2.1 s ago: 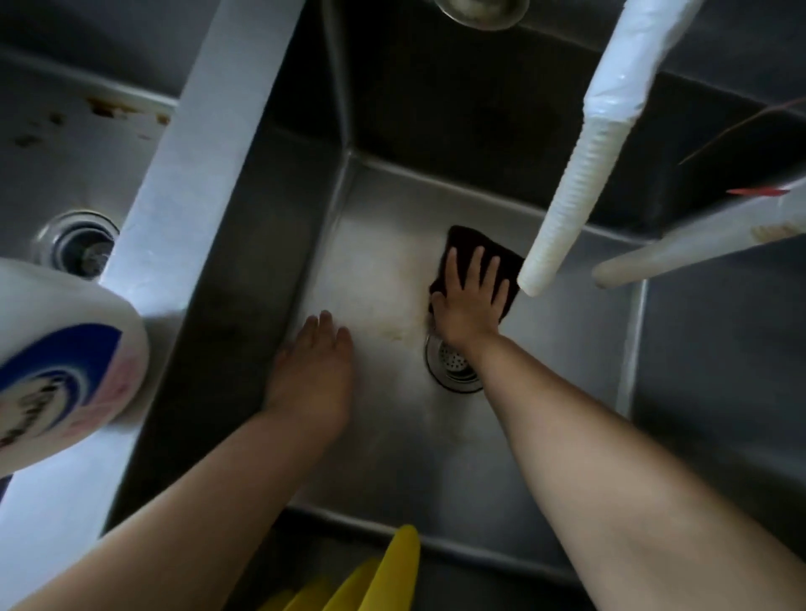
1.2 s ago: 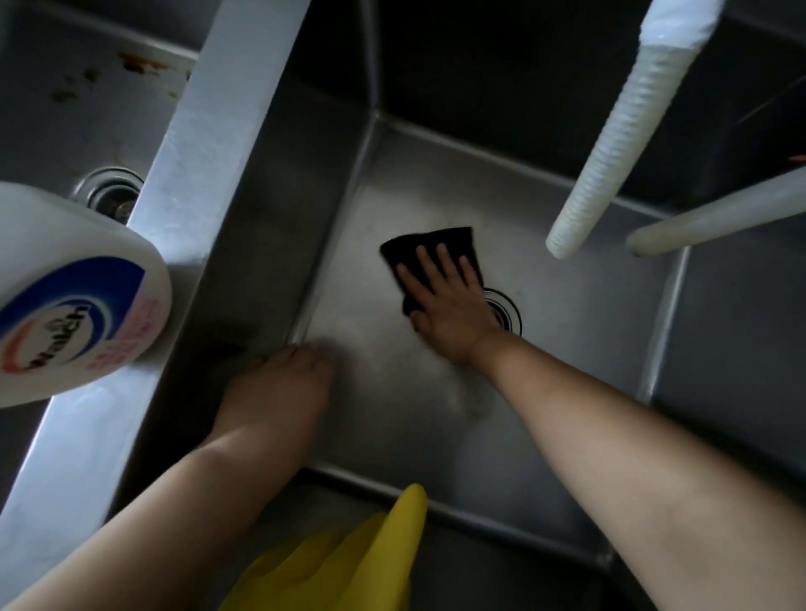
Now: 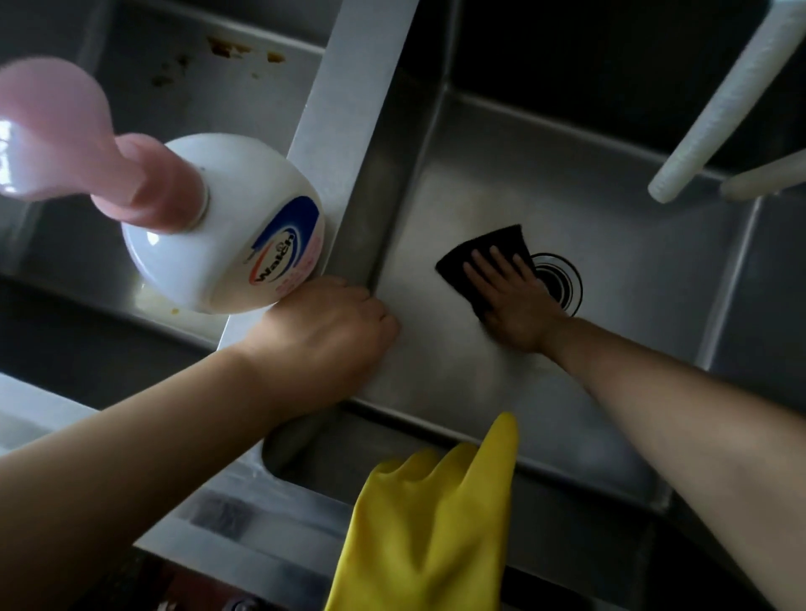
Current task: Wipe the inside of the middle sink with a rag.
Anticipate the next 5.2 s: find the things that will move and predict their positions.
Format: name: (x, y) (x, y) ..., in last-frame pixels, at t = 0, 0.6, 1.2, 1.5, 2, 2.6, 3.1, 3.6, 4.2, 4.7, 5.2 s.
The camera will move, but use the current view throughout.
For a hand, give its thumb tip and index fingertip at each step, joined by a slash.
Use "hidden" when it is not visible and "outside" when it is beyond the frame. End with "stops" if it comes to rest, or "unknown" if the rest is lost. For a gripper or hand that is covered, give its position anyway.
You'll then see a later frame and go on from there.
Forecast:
dark brown rag: (487, 266) (397, 332) (537, 398) (476, 327) (626, 328) (472, 367) (530, 399) (667, 421) (595, 425) (694, 326) (727, 212)
left hand: (351, 360)/(357, 354) (352, 350)/(356, 347) (375, 327)/(373, 327) (369, 332)/(361, 331) (399, 353)/(371, 335) (372, 345)/(378, 332) (374, 348)/(383, 330) (455, 341)/(457, 331) (428, 355)/(440, 347) (505, 330)/(517, 316) (522, 316)/(541, 290)
right hand: (479, 307)/(467, 261) (404, 385)/(376, 362) (550, 460)/(507, 421) (472, 382)/(455, 342) (583, 355)/(603, 307) (458, 422)/(446, 378) (517, 449)/(491, 404) (598, 416)/(647, 388) (562, 385)/(611, 415) (635, 296)/(692, 297) (671, 226)/(698, 189)

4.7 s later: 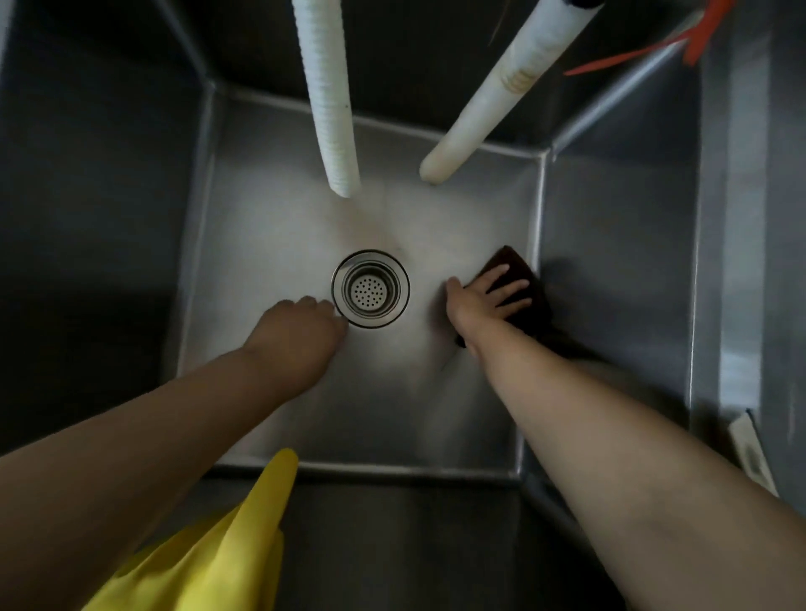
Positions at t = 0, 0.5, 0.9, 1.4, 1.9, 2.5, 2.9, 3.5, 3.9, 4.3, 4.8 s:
dark brown rag: (508, 295) (515, 181) (479, 314) (432, 266) (446, 182) (384, 391) (355, 337) (337, 191) (308, 134) (253, 154) (247, 335)
left hand: (316, 342)/(330, 324) (335, 323)/(355, 290) (313, 336)/(331, 312) (286, 328)/(312, 277) (272, 326)/(310, 280) (258, 327)/(279, 294) (244, 319)/(249, 302) (224, 290)/(236, 249) (187, 298)/(196, 247) (181, 341)/(194, 298) (164, 358)/(178, 299)
right hand: (453, 277)/(504, 267) (473, 202)/(490, 163) (433, 343)/(452, 296) (396, 303)/(396, 256) (406, 223)/(409, 175) (388, 454)/(357, 414) (344, 404)/(327, 356) (321, 239)/(302, 199) (288, 178)/(271, 133) (234, 207)/(211, 164) (254, 404)/(210, 380)

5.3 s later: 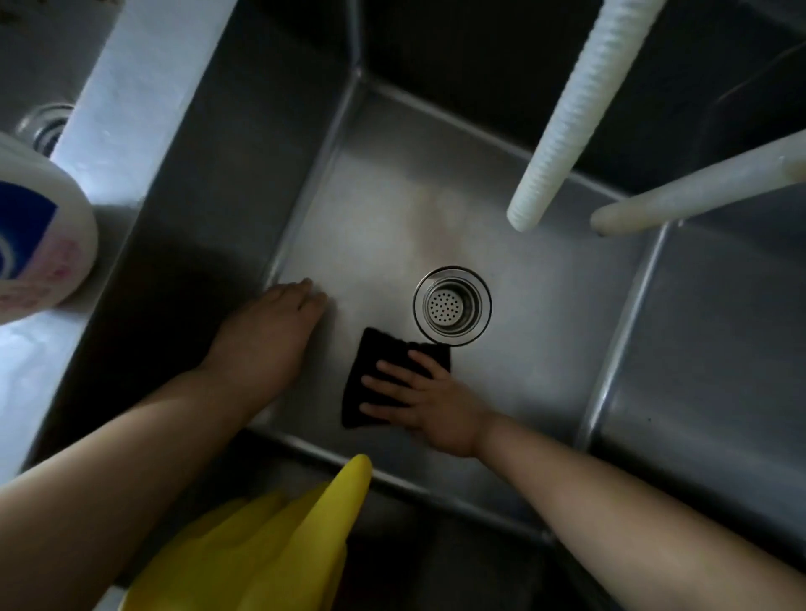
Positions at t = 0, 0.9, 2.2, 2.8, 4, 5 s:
dark brown rag: (392, 377) (473, 308) (458, 306) (459, 307) (407, 369) (558, 253)
left hand: (273, 345)/(305, 306) (388, 333)/(407, 317) (408, 316)/(437, 295) (391, 337)/(415, 326) (396, 292)/(409, 274) (344, 297)/(358, 273)
right hand: (404, 418)/(369, 401) (433, 315)/(435, 307) (464, 342)/(451, 328) (445, 323)/(442, 318) (411, 414)/(395, 362) (533, 270)/(553, 232)

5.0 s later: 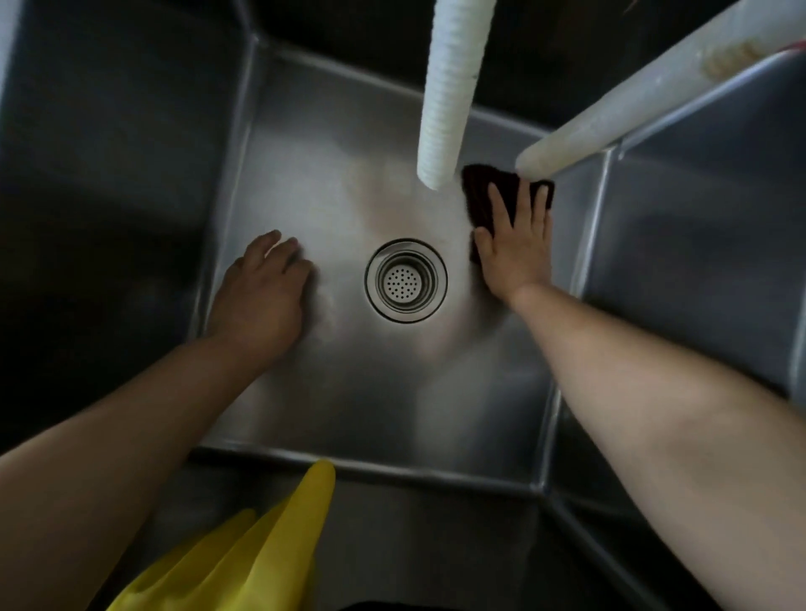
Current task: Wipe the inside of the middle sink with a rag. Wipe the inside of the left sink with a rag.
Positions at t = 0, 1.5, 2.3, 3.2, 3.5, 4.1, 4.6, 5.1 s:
dark brown rag: (504, 205) (576, 430) (646, 161) (496, 536) (391, 549) outside outside hidden
left hand: (285, 291)/(297, 262) (280, 361)/(307, 318) (315, 317)/(325, 280) (287, 363)/(315, 308) (254, 382)/(294, 319) (187, 549)/(254, 436) outside unknown
right hand: (482, 228)/(496, 185) (545, 465)/(543, 435) (638, 198)/(637, 160) (498, 530)/(472, 503) (412, 548)/(353, 515) outside/(422, 580) outside unknown

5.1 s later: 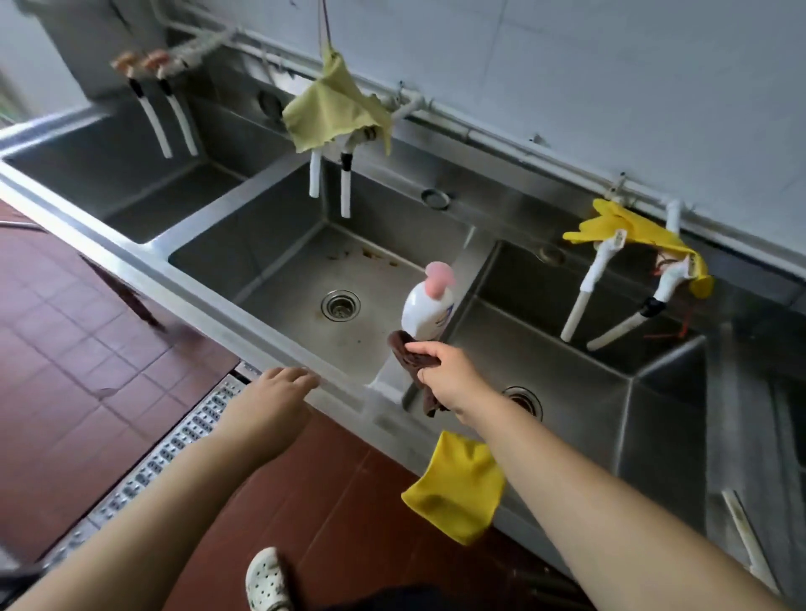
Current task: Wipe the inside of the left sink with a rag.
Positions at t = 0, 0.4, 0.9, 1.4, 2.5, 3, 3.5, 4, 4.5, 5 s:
dark brown rag: (416, 368) (302, 324) (327, 307) (344, 335) (354, 379) (369, 370) (399, 325) (399, 336) (431, 298) (421, 286)
left hand: (312, 394)/(327, 369) (157, 356)/(179, 338) (215, 280)/(234, 264) (273, 263)/(290, 259) (318, 297)/(338, 292) (316, 301)/(337, 297) stops
right hand: (424, 376)/(404, 345) (309, 331)/(296, 304) (328, 308)/(327, 291) (344, 328)/(353, 323) (353, 356)/(365, 383) (373, 344)/(380, 370) (383, 307)/(406, 314) (380, 327)/(402, 327) (415, 292)/(437, 286) (408, 289)/(429, 276)

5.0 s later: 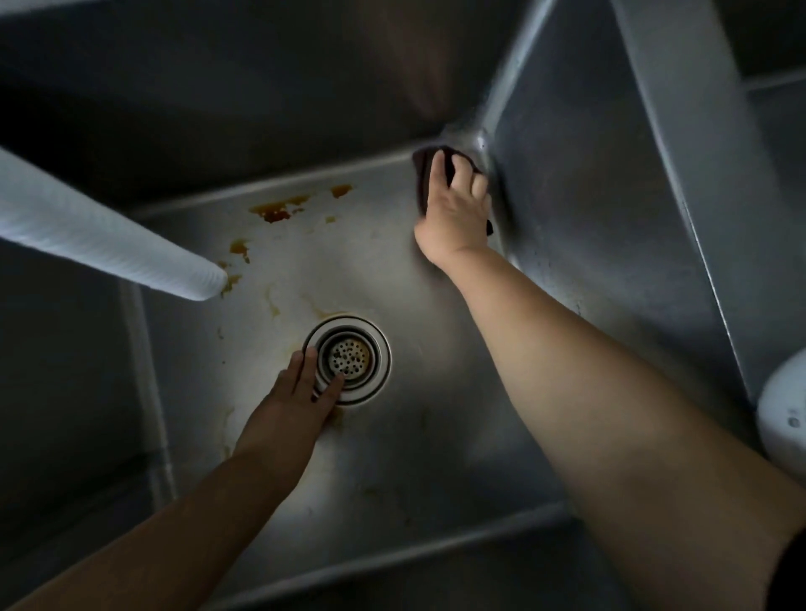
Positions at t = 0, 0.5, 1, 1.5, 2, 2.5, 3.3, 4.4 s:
dark brown rag: (446, 186) (456, 302) (461, 424) (414, 249) (376, 186) (379, 268) (402, 411) (376, 213)
left hand: (310, 410)/(345, 357) (305, 415)/(342, 360) (305, 417)/(342, 359) (310, 411)/(345, 356) (309, 412)/(344, 357) (306, 418)/(341, 358) (265, 428)/(274, 363) (84, 365)/(67, 313)
right hand: (427, 213)/(444, 151) (463, 323)/(434, 304) (463, 423)/(478, 376) (416, 232)/(440, 214) (382, 188)/(373, 161) (392, 265)/(359, 261) (404, 411)/(395, 383) (376, 200)/(394, 184)

